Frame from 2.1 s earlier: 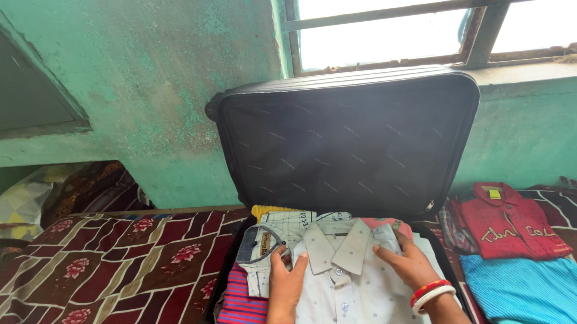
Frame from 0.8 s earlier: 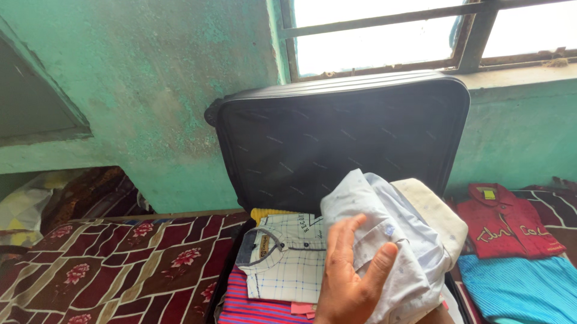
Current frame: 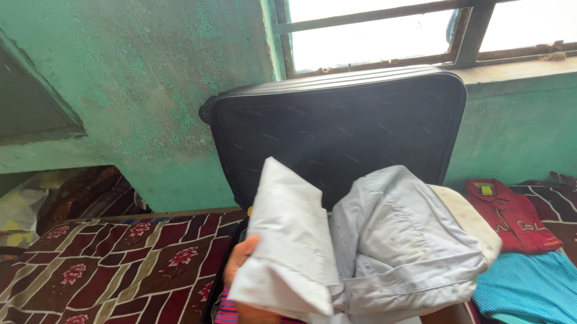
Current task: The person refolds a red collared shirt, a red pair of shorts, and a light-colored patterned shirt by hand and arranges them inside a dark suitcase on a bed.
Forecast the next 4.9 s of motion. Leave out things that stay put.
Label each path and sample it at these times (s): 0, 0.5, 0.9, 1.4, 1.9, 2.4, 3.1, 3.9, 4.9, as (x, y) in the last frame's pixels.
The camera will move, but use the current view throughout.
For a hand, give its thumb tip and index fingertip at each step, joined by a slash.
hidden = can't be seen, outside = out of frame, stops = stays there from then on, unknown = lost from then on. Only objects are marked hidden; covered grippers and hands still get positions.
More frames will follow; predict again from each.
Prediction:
light dotted collared shirt: (365, 257) (349, 267) (352, 269) (346, 270) (349, 272) (341, 278) (340, 276) (349, 270) (318, 267)
left hand: (252, 241)/(283, 221) (222, 271)/(251, 251) (220, 273)/(220, 260) (282, 264)/(251, 249) (298, 270)/(257, 251) (299, 277)/(257, 253) (288, 276)/(257, 252) (279, 264)/(263, 253) (178, 269)/(199, 264)
right hand: (429, 214)/(401, 204) (439, 228)/(413, 220) (439, 225)/(414, 218) (442, 218)/(417, 212) (463, 230)/(439, 226) (402, 208)/(408, 196) (332, 261)/(337, 235) (305, 270)/(307, 243) (233, 268)/(238, 255)

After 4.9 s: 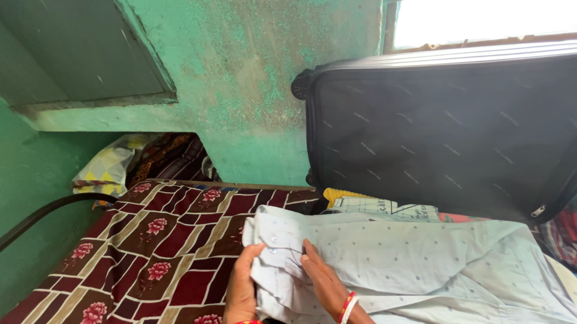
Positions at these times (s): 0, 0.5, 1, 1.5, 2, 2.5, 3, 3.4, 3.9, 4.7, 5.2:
light dotted collared shirt: (401, 270) (430, 274) (433, 276) (435, 279) (432, 279) (441, 279) (489, 279) (477, 282) (451, 283) (452, 281) (473, 282)
left hand: (256, 246)/(273, 244) (298, 247)/(305, 234) (342, 246)/(331, 232) (317, 244)/(311, 232) (304, 263)/(283, 256) (329, 251)/(321, 245) (426, 257)/(411, 239) (426, 256)/(401, 227) (377, 254)/(360, 252) (401, 256)/(382, 259) (433, 272)/(405, 264)
right hand: (306, 255)/(306, 241) (326, 239)/(305, 236) (367, 233)/(349, 233) (376, 230)/(370, 218) (350, 251)/(341, 246) (381, 238)/(362, 233) (445, 230)/(402, 233) (452, 263)/(435, 255) (450, 277)/(453, 258) (502, 283)/(488, 263) (531, 286)/(522, 267)

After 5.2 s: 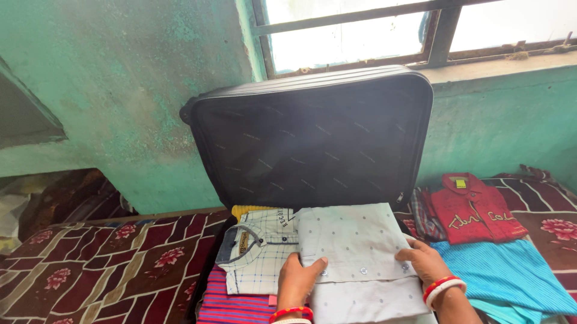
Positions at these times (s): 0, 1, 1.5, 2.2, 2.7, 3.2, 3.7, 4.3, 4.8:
light dotted collared shirt: (359, 261) (403, 214) (406, 247) (338, 268) (332, 272) (326, 270) (333, 270) (325, 269) (325, 269)
left hand: (324, 260)/(307, 258) (385, 255)/(400, 213) (329, 214)/(334, 219) (285, 256)/(301, 252) (280, 259)/(266, 255) (281, 259)/(271, 251) (288, 271)/(260, 252) (319, 270)/(290, 253) (318, 267)/(291, 250)
right hand: (398, 254)/(396, 240) (398, 201)/(371, 213) (414, 195)/(377, 197) (391, 224)/(355, 236) (369, 248)/(374, 238) (357, 242)/(362, 234) (370, 242)/(373, 223) (330, 260)/(336, 233) (330, 257)/(335, 231)

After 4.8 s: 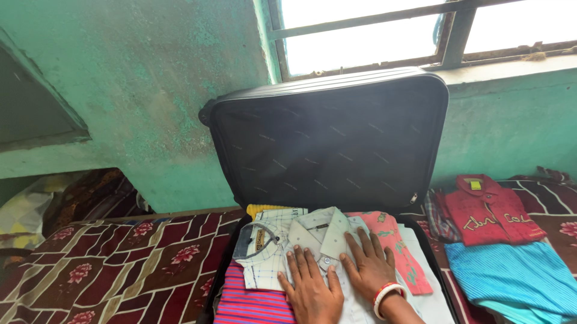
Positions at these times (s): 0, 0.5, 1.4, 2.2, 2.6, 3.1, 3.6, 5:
light dotted collared shirt: (338, 270) (350, 277) (371, 268) (545, 270) (533, 274) (504, 263) stops
left hand: (331, 267)/(304, 250) (321, 264)/(288, 249) (325, 248)/(320, 237) (480, 262)/(475, 246) (479, 269)/(475, 254) (515, 276)/(490, 237) (500, 281)/(484, 247) (328, 256)/(301, 232)
right hand: (342, 258)/(347, 233) (369, 250)/(378, 234) (390, 242)/(392, 233) outside/(572, 248) (567, 267)/(567, 259) (522, 252)/(533, 233) (492, 265)/(500, 244) (386, 244)/(387, 235)

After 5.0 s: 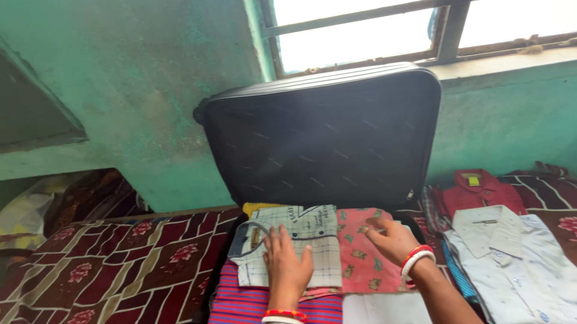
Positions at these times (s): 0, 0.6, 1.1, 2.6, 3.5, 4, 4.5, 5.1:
white checked shirt with lettering: (293, 245) (279, 242) (275, 241) (288, 273) (296, 255) (306, 253) (309, 262) (323, 267)
left hand: (308, 248)/(279, 224) (288, 271)/(260, 248) (288, 268)/(263, 247) (240, 255)/(271, 244) (166, 255)/(204, 231) (166, 273)/(199, 252) (161, 278)/(195, 259) (195, 276)/(195, 262)
right hand: (368, 231)/(370, 222) (315, 235)/(331, 223) (309, 227)/(311, 219) (291, 240)/(303, 232) (370, 215)/(354, 196) (397, 217)/(382, 202) (403, 226)/(388, 216) (418, 229)/(407, 217)

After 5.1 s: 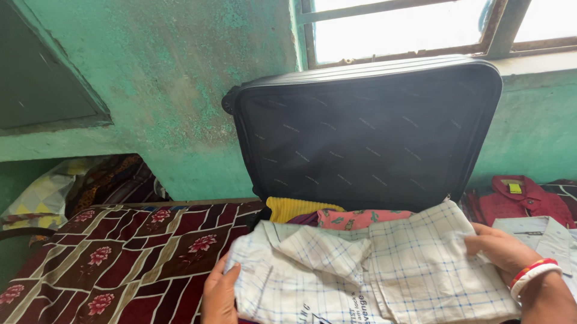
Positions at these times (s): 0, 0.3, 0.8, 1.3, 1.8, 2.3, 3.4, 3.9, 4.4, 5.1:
white checked shirt with lettering: (365, 273) (364, 278) (359, 276) (360, 276) (361, 277) (360, 275) (360, 275) (361, 276) (360, 273) (355, 266)
left hand: (237, 265)/(236, 252) (252, 258)/(240, 249) (290, 266)/(273, 252) (284, 271)/(282, 261) (303, 297)/(306, 280) (296, 257)/(294, 262) (284, 269)/(283, 271) (272, 295)/(291, 276) (286, 258)/(285, 254) (286, 241)/(282, 242)
right hand: (468, 247)/(454, 233) (440, 236)/(450, 212) (353, 262)/(362, 244) (354, 245)/(354, 248) (363, 278)/(352, 278) (357, 298)/(341, 280) (350, 255)/(350, 251) (353, 283)/(349, 277) (348, 241)/(345, 244) (341, 231)/(343, 223)

